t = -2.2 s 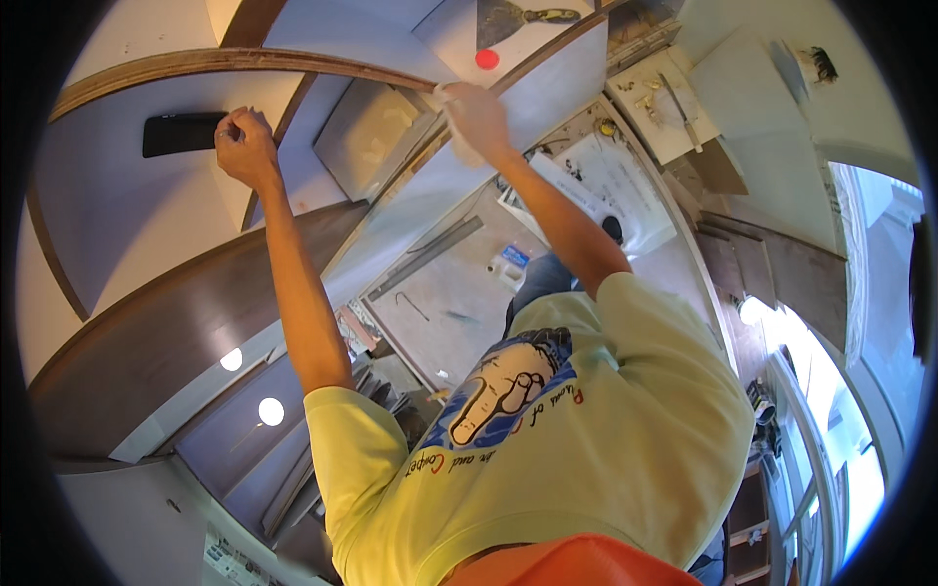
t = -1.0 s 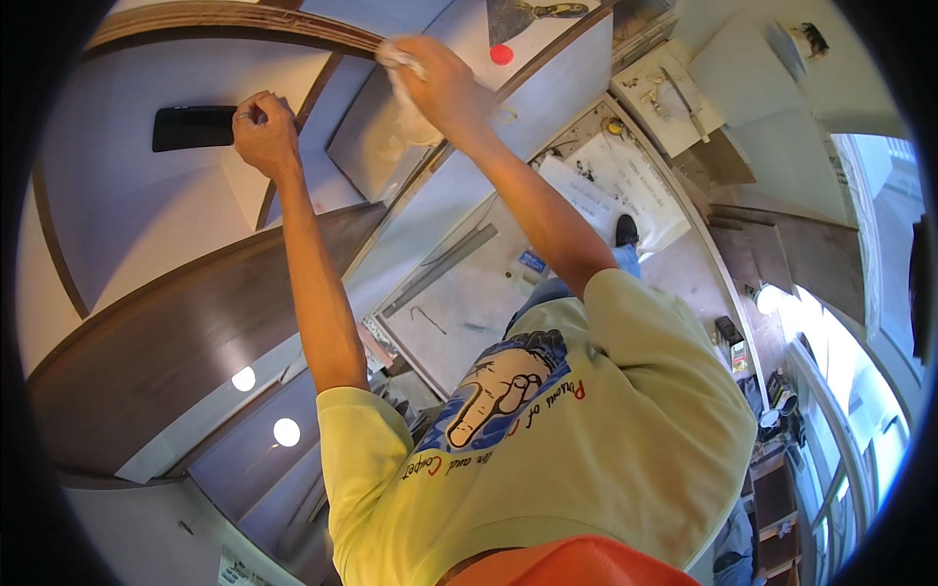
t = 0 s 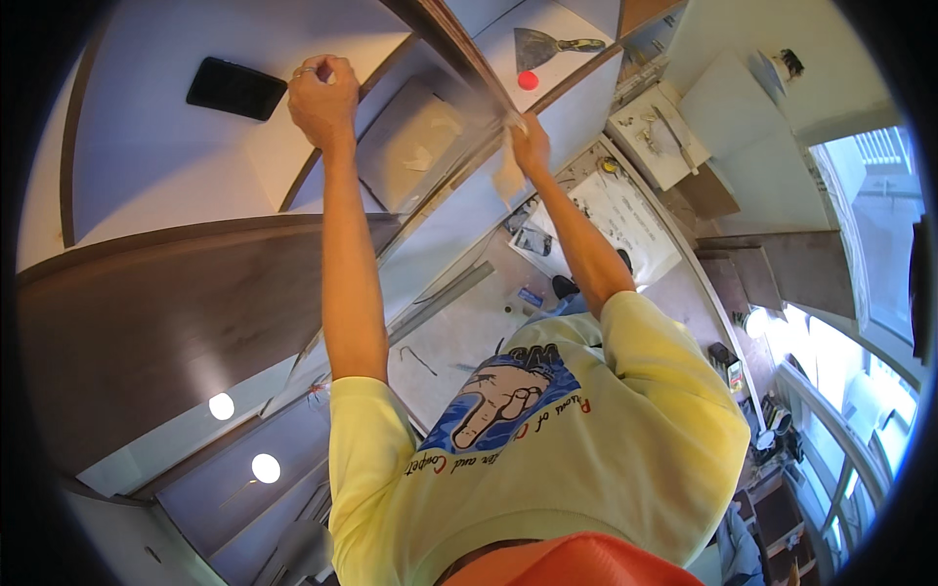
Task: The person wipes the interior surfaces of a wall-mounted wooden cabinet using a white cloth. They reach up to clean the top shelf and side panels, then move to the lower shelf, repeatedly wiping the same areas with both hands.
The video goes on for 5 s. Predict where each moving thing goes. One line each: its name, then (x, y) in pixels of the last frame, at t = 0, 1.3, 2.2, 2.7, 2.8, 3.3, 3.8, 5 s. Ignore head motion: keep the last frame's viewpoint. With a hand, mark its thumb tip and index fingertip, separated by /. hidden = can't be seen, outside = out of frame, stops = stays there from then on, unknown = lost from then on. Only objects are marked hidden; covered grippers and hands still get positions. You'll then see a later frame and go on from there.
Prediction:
white cloth: (509, 161) (518, 152) (506, 161) (501, 130) (494, 131) hidden hidden (549, 200)
left hand: (332, 55)/(327, 59) (333, 61)/(328, 64) (337, 57)/(332, 59) (338, 52)/(332, 56) (341, 50)/(335, 53) (368, 25)/(364, 25) (369, 20)/(366, 19) (341, 49)/(337, 52)
right hand: (504, 110)/(510, 103) (499, 98)/(506, 90) (508, 112)/(513, 104) (513, 106)/(519, 101) (515, 106)/(519, 103) (538, 197)/(544, 188) (531, 216)/(533, 211) (559, 161)/(562, 157)

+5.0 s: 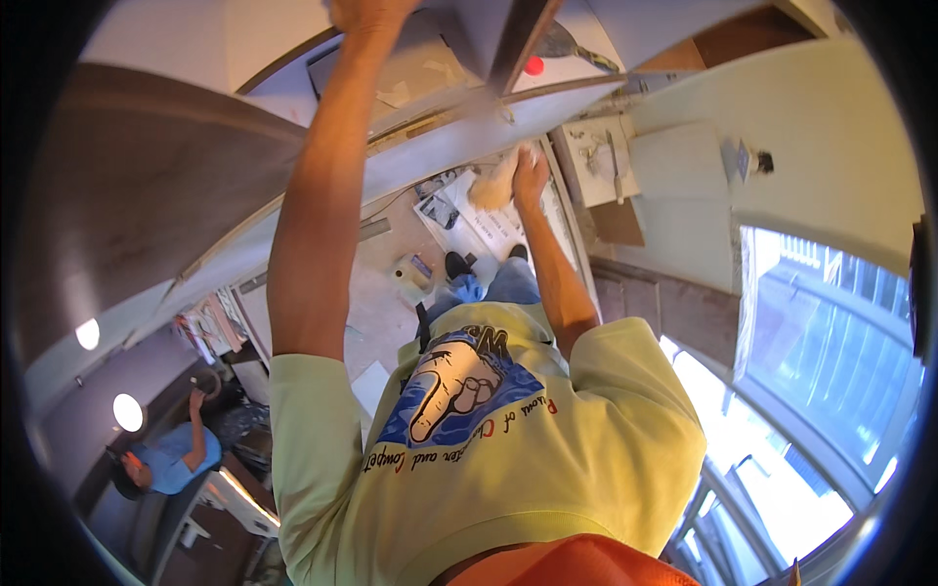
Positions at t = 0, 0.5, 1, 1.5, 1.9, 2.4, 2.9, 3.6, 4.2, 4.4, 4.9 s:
white cloth: (495, 182) (468, 130) (468, 114) (463, 100) (461, 96) (450, 92) (458, 103) (450, 101) (451, 111) (461, 89) (468, 124)
right hand: (522, 149)/(524, 146) (503, 95)/(504, 91) (502, 94)/(501, 91) (499, 82)/(502, 80) (500, 80)/(501, 78) (495, 79)/(497, 76) (503, 80)/(505, 81) (497, 85)/(499, 84) (496, 84)/(502, 84) (505, 79)/(508, 77) (493, 88)/(500, 85)

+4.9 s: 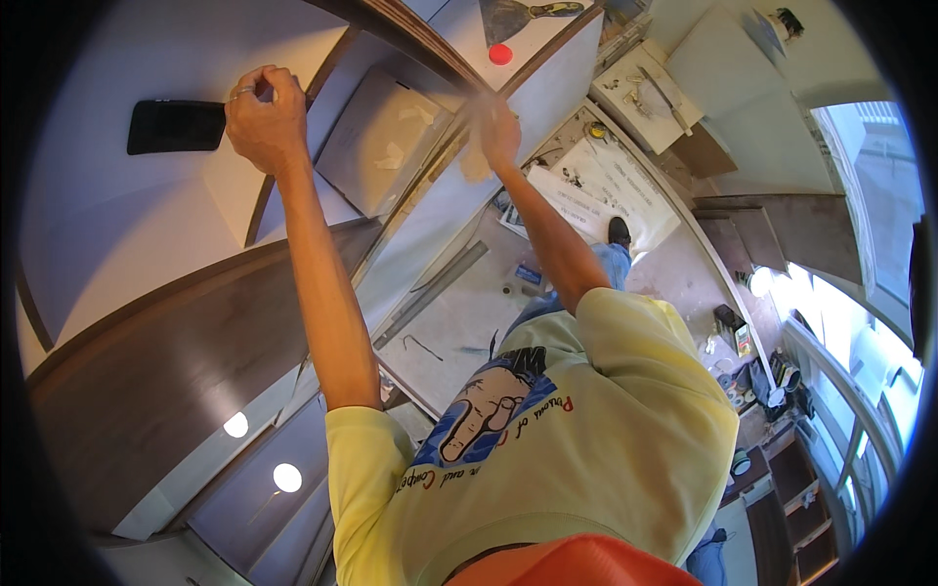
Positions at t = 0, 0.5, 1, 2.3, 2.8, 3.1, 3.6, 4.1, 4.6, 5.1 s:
white cloth: (476, 144) (469, 126) (472, 130) (470, 141) (462, 132) (462, 134) (487, 154) (473, 134) (504, 159) (477, 135)
right hand: (477, 97)/(483, 90) (480, 96)/(484, 85) (479, 101)/(482, 90) (487, 104)/(493, 100) (489, 103)/(493, 99) (494, 102)/(499, 97) (493, 107)/(499, 100) (489, 107)/(493, 98) (490, 114)/(497, 104) (495, 102)/(499, 97)

